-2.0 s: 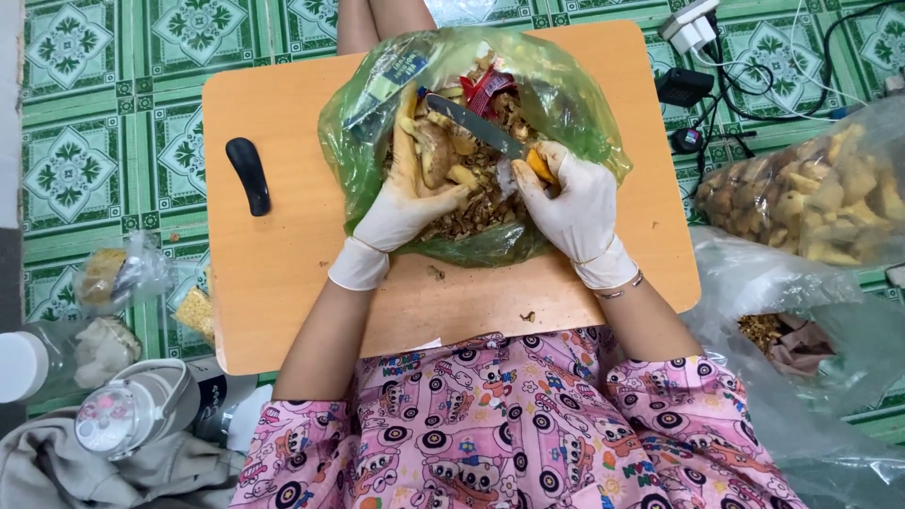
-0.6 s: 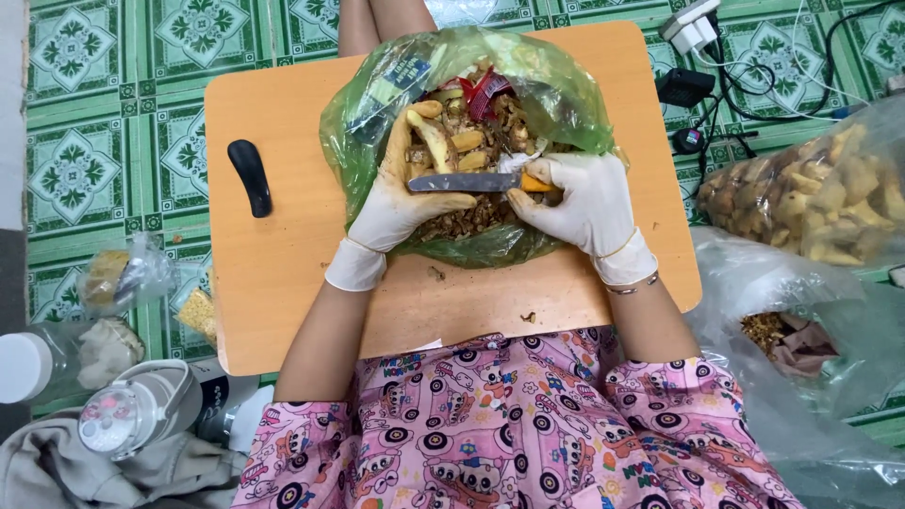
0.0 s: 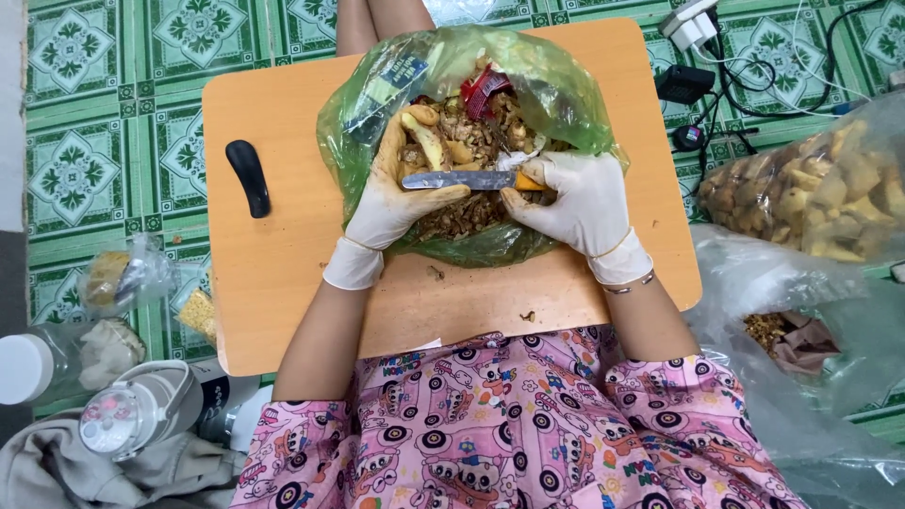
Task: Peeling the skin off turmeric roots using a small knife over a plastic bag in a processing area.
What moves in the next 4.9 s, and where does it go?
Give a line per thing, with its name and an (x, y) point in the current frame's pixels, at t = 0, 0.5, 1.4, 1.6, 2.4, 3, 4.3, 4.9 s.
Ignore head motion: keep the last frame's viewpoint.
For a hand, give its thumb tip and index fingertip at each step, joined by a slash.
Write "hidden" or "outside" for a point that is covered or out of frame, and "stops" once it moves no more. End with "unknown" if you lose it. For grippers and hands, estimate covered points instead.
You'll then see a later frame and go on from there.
partly peeled turmeric root: (426, 144) (424, 149) (419, 147) (417, 148) (418, 157) (423, 160) (423, 166) (422, 171)
left hand: (460, 188)/(426, 113) (456, 191)/(422, 115) (450, 177)/(418, 118) (455, 182)/(419, 114) (463, 178)/(436, 130) (467, 184)/(436, 117) (474, 183)/(457, 142) (467, 176)/(457, 153)

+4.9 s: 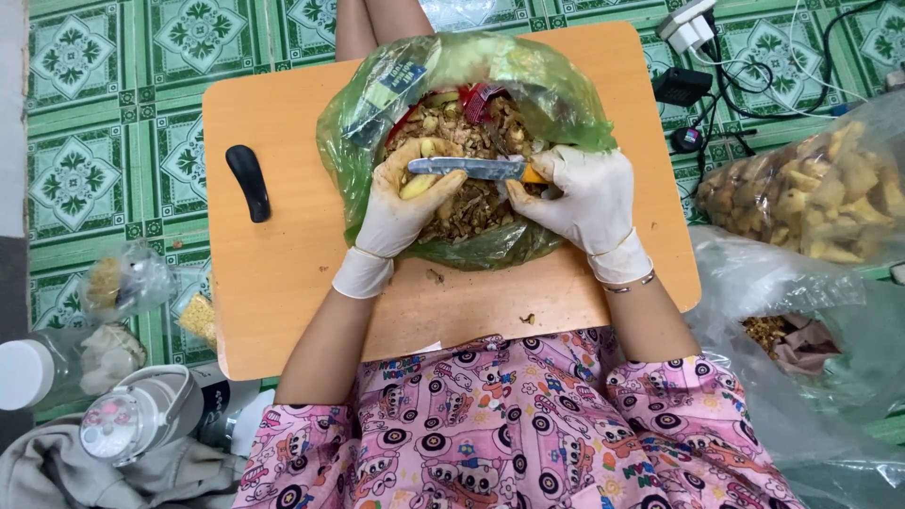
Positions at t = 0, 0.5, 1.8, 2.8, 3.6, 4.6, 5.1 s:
small knife with orange handle: (482, 168) (493, 174) (502, 139) (500, 144) (497, 148) (511, 135) (493, 158)
partly peeled turmeric root: (423, 174) (425, 177) (417, 162) (434, 160) (439, 157) (424, 139) (415, 138)
left hand: (467, 178)/(457, 155) (470, 187)/(457, 153) (452, 180)/(428, 136) (461, 185)/(449, 128) (457, 189)/(415, 98) (446, 163)/(406, 102) (453, 182)/(393, 91)
right hand: (511, 177)/(546, 188) (520, 184)/(554, 186) (529, 163)/(553, 173) (526, 161)/(558, 171) (539, 160)/(550, 153) (541, 156)/(553, 148) (520, 169)/(547, 174)

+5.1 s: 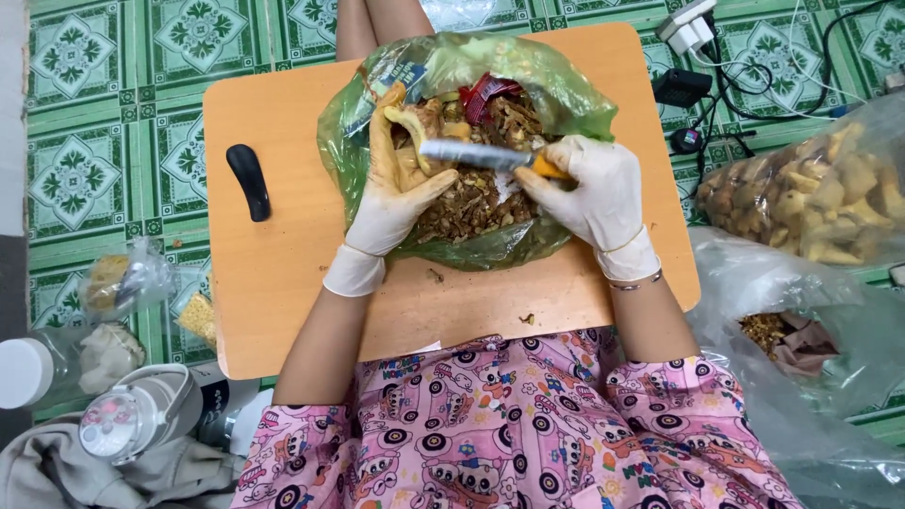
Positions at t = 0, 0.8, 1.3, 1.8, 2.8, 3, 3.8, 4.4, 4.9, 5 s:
small knife with orange handle: (493, 157) (489, 185) (485, 182) (483, 178) (478, 185) (477, 185) (480, 183) (490, 180) stops
partly peeled turmeric root: (416, 137) (428, 144) stops
left hand: (454, 181)/(394, 90) (461, 173)/(408, 97) (456, 176)/(400, 94) (470, 180)/(412, 103) (467, 174)/(409, 108) (466, 182)/(416, 114) (464, 190)/(420, 121) (464, 179)/(413, 112) stops
right hand: (521, 169)/(547, 174) (519, 190)/(541, 188) (514, 187)/(532, 179) (506, 183)/(548, 196) (502, 186)/(543, 197) (500, 186)/(538, 195) (503, 183)/(540, 195) (513, 183)/(555, 193) stops

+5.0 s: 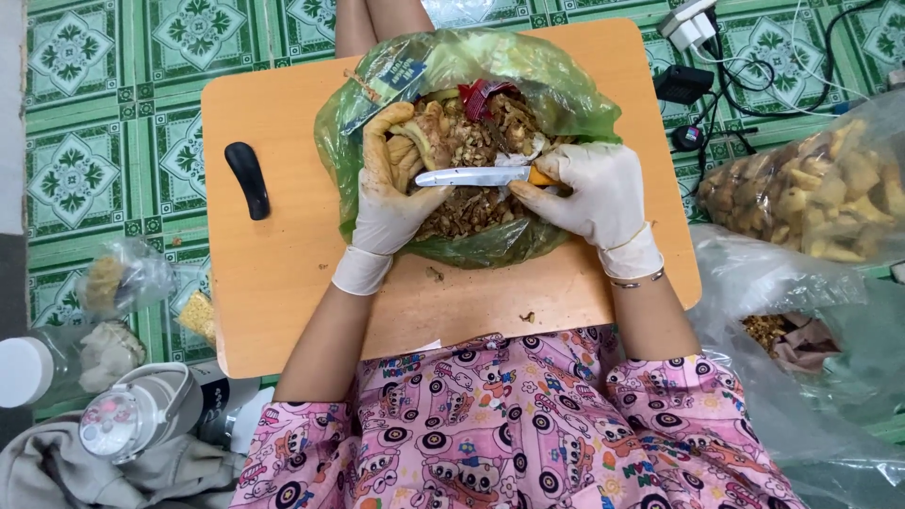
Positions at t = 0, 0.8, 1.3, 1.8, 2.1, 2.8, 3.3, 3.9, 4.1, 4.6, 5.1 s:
left hand: (461, 176)/(407, 109) (465, 175)/(405, 94) (462, 178)/(409, 99) (459, 188)/(412, 95) (459, 187)/(413, 99) (460, 181)/(410, 93) (461, 191)/(420, 95) (463, 187)/(424, 104) (464, 187)/(426, 110) (469, 183)/(425, 105) (467, 181)/(425, 117)

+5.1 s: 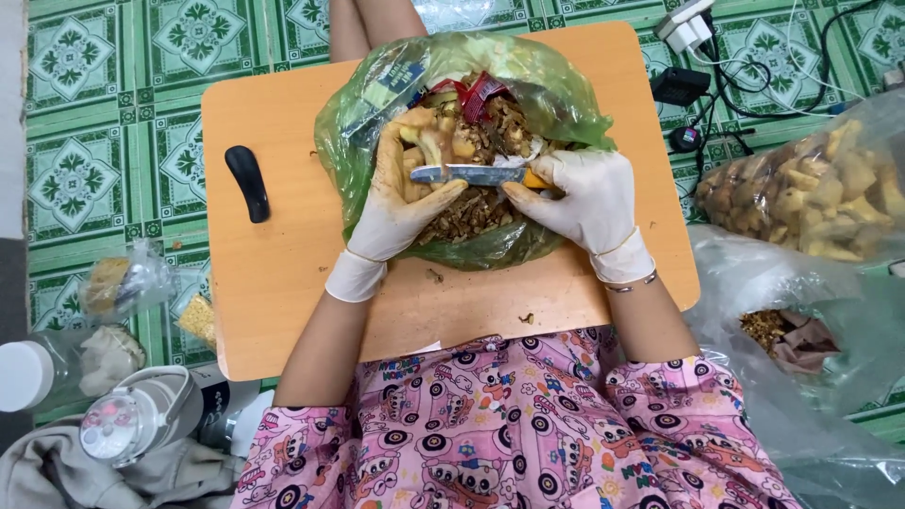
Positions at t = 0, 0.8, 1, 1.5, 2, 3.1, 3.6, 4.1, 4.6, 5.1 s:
small knife with orange handle: (484, 174) (483, 173) (483, 176) (484, 173) (484, 175) (491, 193) (487, 192) (502, 142) (502, 145) (517, 123)
partly peeled turmeric root: (430, 150) (432, 157) (432, 158) (432, 161) (431, 170) (435, 190) (434, 190) (435, 185) (430, 172) (429, 151)
left hand: (464, 184)/(423, 121) (462, 181)/(428, 138) (468, 182)/(435, 139) (459, 181)/(432, 142) (472, 190)/(453, 161) (473, 216)/(465, 189) (471, 216)/(461, 205) (474, 212)/(464, 179) (468, 202)/(454, 144) (458, 193)/(412, 99)
right hand: (509, 182)/(547, 190) (506, 183)/(544, 190) (508, 183)/(548, 192) (507, 184)/(544, 190) (511, 186)/(551, 195) (514, 195)/(557, 202) (511, 192)/(555, 199) (527, 159)/(564, 172) (525, 157)/(563, 169) (539, 149)/(560, 146)

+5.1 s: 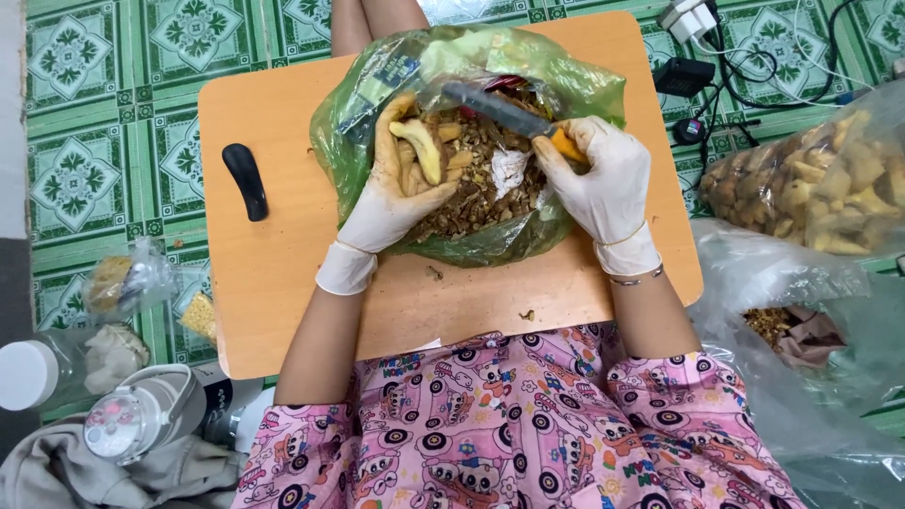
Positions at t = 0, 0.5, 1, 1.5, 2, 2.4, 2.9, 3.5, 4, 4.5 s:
small knife with orange handle: (512, 117) (491, 161) (484, 165) (483, 172) (482, 167) (484, 168) (481, 172) (480, 167) (482, 174) (479, 174)
left hand: (453, 190)/(404, 94) (458, 184)/(413, 104) (453, 175)/(423, 120) (444, 185)/(419, 122) (460, 182)/(432, 134) (459, 184)/(434, 126) (453, 181)/(418, 114) (457, 175)/(419, 120) (458, 180)/(426, 142) (465, 181)/(426, 136)
right hand: (535, 143)/(556, 140) (512, 169)/(553, 176) (509, 177)/(553, 184) (507, 181)/(557, 188) (506, 178)/(551, 188) (507, 177)/(554, 187) (506, 178)/(555, 187) (505, 177)/(553, 185) (506, 182)/(554, 191) (503, 183)/(553, 194)

